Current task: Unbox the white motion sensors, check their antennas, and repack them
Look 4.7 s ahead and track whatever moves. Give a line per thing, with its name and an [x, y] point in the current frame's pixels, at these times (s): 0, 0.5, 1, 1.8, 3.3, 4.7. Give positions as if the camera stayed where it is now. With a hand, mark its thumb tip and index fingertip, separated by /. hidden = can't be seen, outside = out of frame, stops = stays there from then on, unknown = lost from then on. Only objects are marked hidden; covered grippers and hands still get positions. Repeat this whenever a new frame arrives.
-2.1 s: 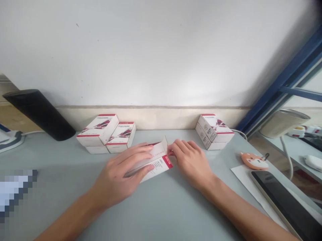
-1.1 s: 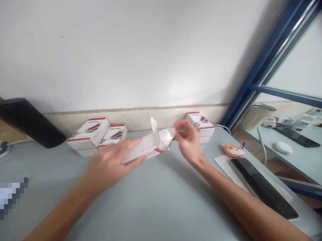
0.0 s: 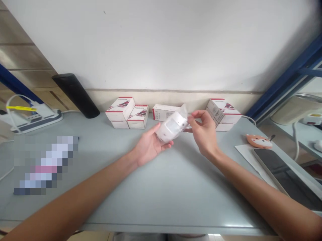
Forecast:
white motion sensor: [171, 128] [165, 130] [161, 131] [162, 133] [175, 139] [167, 150]
clear plastic bag: [174, 124] [177, 116] [184, 115] [193, 114] stops
left hand: [163, 123]/[172, 127] [156, 124]/[166, 126] [154, 127]/[165, 129] [156, 130]/[165, 129] [168, 135]/[180, 141] [165, 138]/[177, 147]
right hand: [189, 116]/[192, 117] [200, 111]/[201, 113] unknown

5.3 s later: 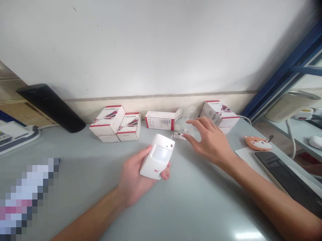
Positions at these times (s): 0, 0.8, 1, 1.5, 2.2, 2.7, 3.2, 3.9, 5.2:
white motion sensor: [157, 157] [156, 156] [156, 156] [155, 159] [162, 169] [166, 173] [165, 163] [178, 147] [160, 147]
clear plastic bag: [188, 118] [206, 103] [216, 105] [199, 132] [195, 135] [190, 133] [195, 138] [193, 135] [158, 145]
left hand: [153, 146]/[166, 155] [154, 146]/[166, 156] [151, 146]/[164, 157] [150, 145]/[165, 155] [156, 155]/[179, 153] [160, 149]/[170, 140] [162, 149]/[166, 146] [163, 152]/[158, 134] [164, 150]/[160, 145]
right hand: [187, 134]/[187, 125] [234, 103]/[236, 107] [232, 108]/[241, 115] [215, 121]/[217, 119] [207, 125]/[208, 129] [203, 123]/[181, 135] [177, 151]/[168, 153] [171, 160]/[171, 144] [168, 163]/[167, 161]

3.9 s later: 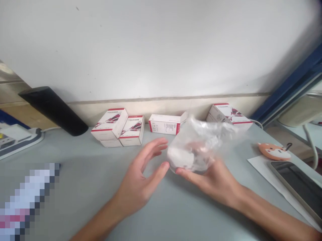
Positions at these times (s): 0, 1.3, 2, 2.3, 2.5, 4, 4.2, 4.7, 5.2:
white motion sensor: [185, 155] [165, 154] [163, 153] [163, 150] [165, 151] [169, 169] [170, 164] [171, 149] [164, 160]
clear plastic bag: [202, 142] [163, 152] [165, 151] [166, 147] [167, 148] [167, 173] [170, 165] [172, 149] [164, 160]
left hand: [169, 161]/[162, 140] [170, 158]/[164, 151] [156, 150]/[157, 135] [157, 146]/[161, 136] [163, 152]/[149, 131] [162, 154]/[167, 146] [153, 151]/[174, 148] [156, 146]/[166, 160] [149, 140]/[161, 145]
right hand: [177, 169]/[178, 151] [174, 172]/[172, 169] [194, 138]/[191, 147] [182, 153]/[181, 159] [184, 150]/[179, 147] [188, 147]/[190, 159] [188, 148]/[189, 158] [197, 146]/[196, 156] [175, 187]/[169, 148]

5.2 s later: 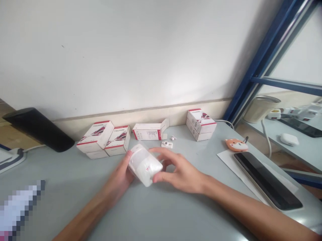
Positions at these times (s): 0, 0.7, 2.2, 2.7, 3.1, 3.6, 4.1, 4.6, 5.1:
red and white sensor box: [147, 132] [151, 131] [145, 172] [143, 173] [148, 173] [149, 170] [152, 175] [152, 171] [151, 172]
white motion sensor: [145, 165] [185, 113] [142, 150] [133, 164] [128, 165] [130, 164] [152, 159] [153, 158] [152, 167]
clear plastic bag: [144, 165] [184, 111] [139, 146] [130, 160] [125, 160] [128, 161] [153, 154] [154, 153] [152, 163]
left hand: [131, 149]/[146, 152] [155, 134]/[154, 122] [145, 174]/[137, 144] [132, 171]/[139, 151] [138, 176]/[141, 170] [148, 175]/[145, 165] [154, 183]/[144, 146] [153, 179]/[133, 146] [155, 182]/[137, 151]
right hand: [151, 186]/[148, 154] [194, 118]/[194, 111] [162, 172]/[157, 162] [164, 190]/[150, 173] [168, 186]/[155, 171] [170, 181]/[165, 178] [175, 176]/[159, 161] [170, 175]/[165, 156] [170, 180]/[163, 154]

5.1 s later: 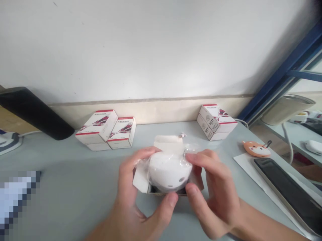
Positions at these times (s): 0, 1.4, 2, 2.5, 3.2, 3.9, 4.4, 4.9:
red and white sensor box: [169, 179] [169, 178] [169, 179] [176, 173] [163, 162] [164, 163] [156, 153] [161, 156]
white motion sensor: [169, 172] [168, 174] [168, 173] [173, 167] [167, 155] [167, 156] [153, 152] [159, 152]
clear plastic bag: [169, 167] [169, 172] [168, 171] [174, 165] [167, 154] [167, 154] [154, 150] [160, 150]
small white ball-joint mount: [182, 135] [182, 135] hidden hidden [179, 143] [175, 151] [167, 150] [171, 152]
left hand: [169, 189]/[149, 150] [144, 183]/[158, 180] [152, 188]/[147, 160] [160, 181]/[159, 169] [154, 176]/[156, 164] [156, 176]/[157, 165] [152, 167]/[144, 160] [151, 165]/[144, 154]
right hand: [190, 191]/[191, 160] [191, 138]/[185, 128] [191, 143]/[183, 136] [191, 144]/[185, 138] [199, 149]/[184, 142] [196, 154]/[176, 145] [186, 146]/[179, 138] [199, 141]/[198, 136]

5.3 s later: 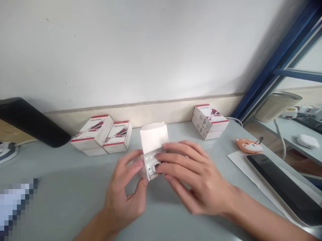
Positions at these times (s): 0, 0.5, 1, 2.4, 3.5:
red and white sensor box: [157, 164] [163, 172] [159, 170] [111, 136] [110, 131]
white mounting bracket base: [155, 167] [163, 170] hidden hidden hidden
left hand: [141, 174]/[145, 165] [151, 182]/[154, 165] [154, 178]/[135, 152] [89, 141]/[75, 134] [140, 159]/[145, 155]
right hand: [171, 174]/[159, 172] [173, 170]/[168, 164] [171, 168]/[169, 158] [121, 147]/[109, 144] [205, 125]/[211, 114]

